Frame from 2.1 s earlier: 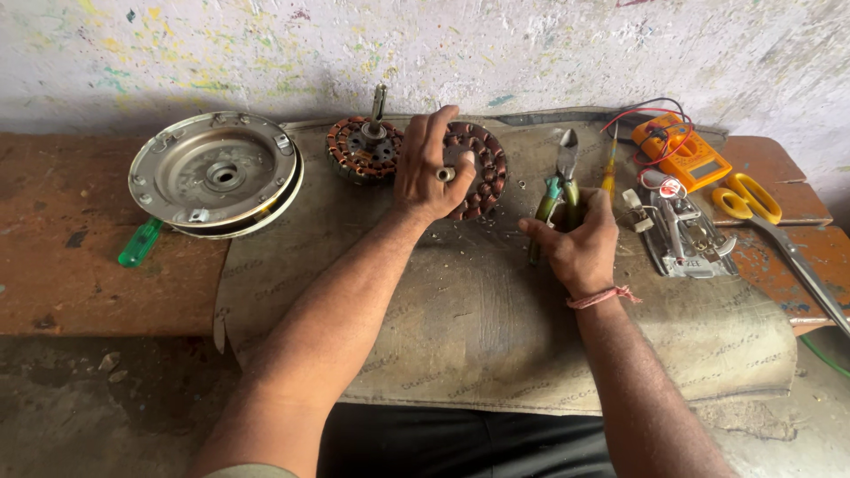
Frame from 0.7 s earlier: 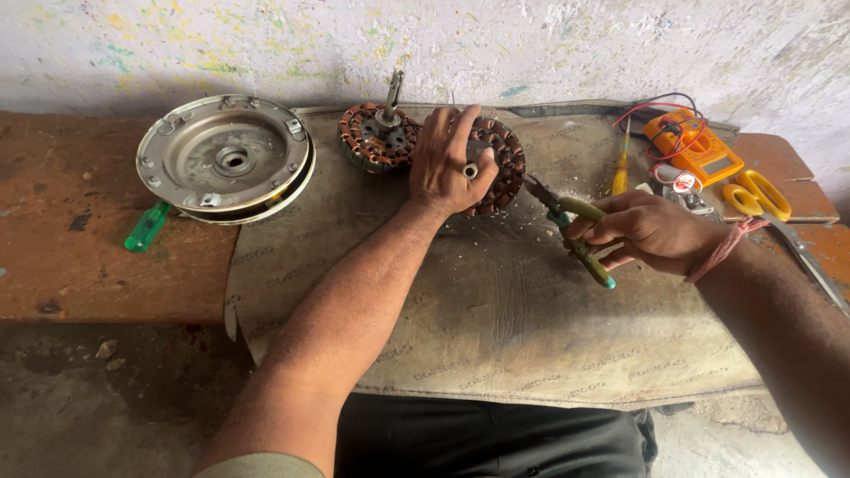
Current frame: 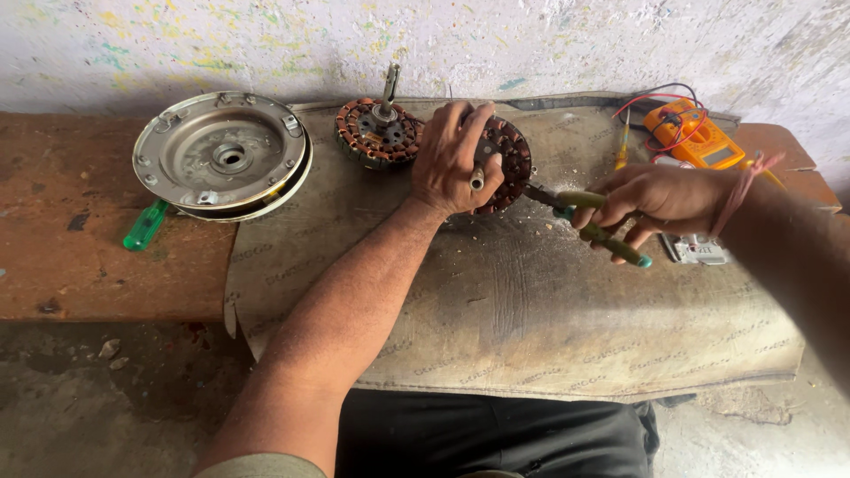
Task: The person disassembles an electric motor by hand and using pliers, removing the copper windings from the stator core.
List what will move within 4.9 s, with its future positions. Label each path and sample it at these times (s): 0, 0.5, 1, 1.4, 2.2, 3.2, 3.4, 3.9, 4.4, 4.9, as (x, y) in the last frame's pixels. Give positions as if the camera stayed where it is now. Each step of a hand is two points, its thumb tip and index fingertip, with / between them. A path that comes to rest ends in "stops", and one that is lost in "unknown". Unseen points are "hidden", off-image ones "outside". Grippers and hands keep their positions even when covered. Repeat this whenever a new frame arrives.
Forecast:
green-handled cutting pliers: (568, 207) (550, 205) (555, 212) (559, 209) (559, 214) (593, 195) (584, 201) (603, 203) (583, 224) (573, 181)
left hand: (495, 156)/(489, 106) (478, 146)/(469, 103) (477, 150)/(476, 106) (484, 155)/(480, 105) (483, 158)/(481, 106) (507, 145)/(481, 121) (513, 151)/(484, 119) (515, 145)/(484, 122) (500, 150)/(495, 131) (499, 152)/(493, 134)
right hand: (594, 213)/(575, 224) (560, 249)/(576, 242) (575, 241)/(579, 234) (586, 225)/(564, 233) (566, 248)/(583, 244) (590, 236)/(604, 222) (582, 241)/(611, 204) (573, 244)/(591, 230) (589, 267)/(606, 271) (618, 208)/(607, 187)

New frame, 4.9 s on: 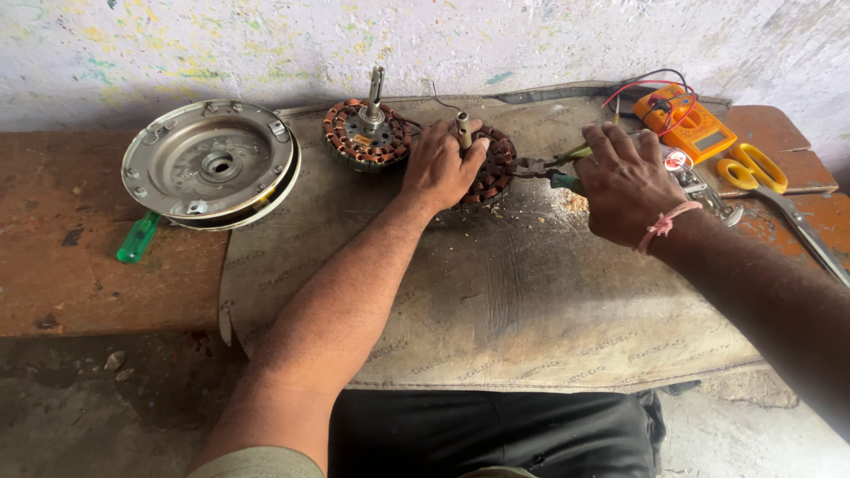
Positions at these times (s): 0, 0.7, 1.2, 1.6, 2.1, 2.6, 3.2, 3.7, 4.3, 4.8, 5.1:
dark copper-wound stator with shaft: (471, 165) (471, 163) (470, 161) (473, 161) (471, 162) (468, 163) (469, 162) (473, 167) (471, 172) (476, 140) (484, 136)
green-handled cutting pliers: (558, 170) (549, 173) (553, 166) (554, 173) (553, 179) (592, 166) (625, 158) (597, 172) (597, 190) (609, 198) (607, 195)
small copper coil piece: hidden hidden hidden hidden hidden (555, 139) (539, 187) stops
left hand: (483, 144)/(476, 127) (481, 144)/(473, 127) (480, 142)/(472, 125) (485, 143)/(473, 132) (486, 142)/(472, 131) (486, 142)/(471, 129) (486, 140)/(472, 132) (489, 146)/(471, 128) (490, 162)/(485, 119) (474, 127)/(469, 75) (500, 132)/(489, 70)
right hand: (604, 194)/(593, 173) (584, 192)/(577, 172) (582, 194)/(568, 195) (602, 196)/(573, 180) (560, 211)/(578, 206) (615, 182)/(627, 187) (646, 202)/(661, 183) (571, 219)/(621, 184) (565, 219)/(594, 210) (582, 223)/(579, 217) (582, 216)/(576, 217)

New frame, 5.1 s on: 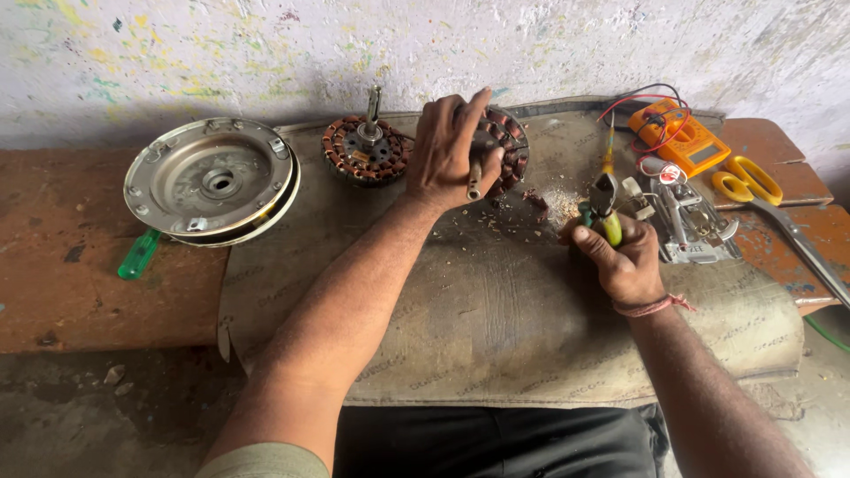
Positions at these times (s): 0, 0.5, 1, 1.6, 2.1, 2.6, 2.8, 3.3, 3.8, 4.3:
dark copper-wound stator with shaft: (481, 155) (476, 166) (469, 182) (478, 191) stops
left hand: (497, 150)/(484, 92) (458, 196)/(475, 112) (472, 183)/(450, 159) (490, 180)/(487, 172) (508, 181)/(518, 176) (498, 193)/(505, 181) (498, 190)/(504, 181) (497, 192)/(505, 167) (494, 190)/(496, 182) (495, 193)/(502, 177)

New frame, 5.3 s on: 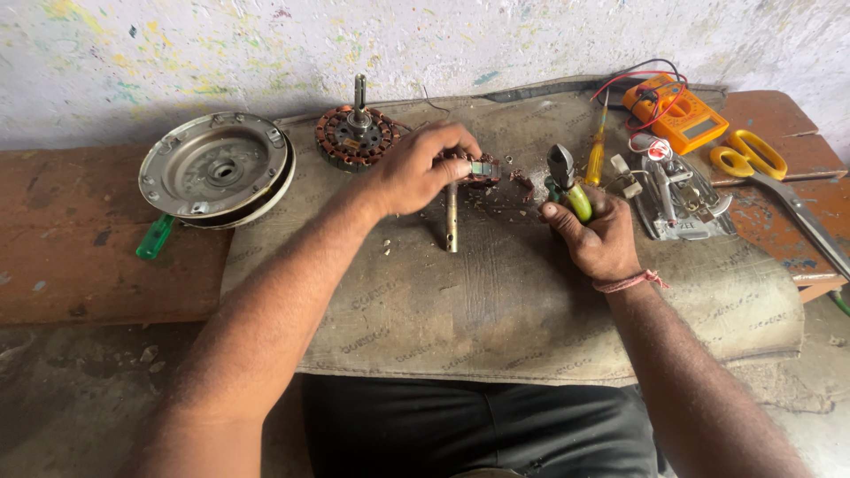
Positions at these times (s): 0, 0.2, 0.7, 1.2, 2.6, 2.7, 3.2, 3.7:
left hand: (470, 169)/(477, 161) (466, 167)/(472, 152) (466, 168)/(474, 158) (465, 167)/(477, 153) (475, 182)/(494, 142) (474, 184)/(487, 154) (469, 145)/(458, 167) (483, 155)/(456, 164)

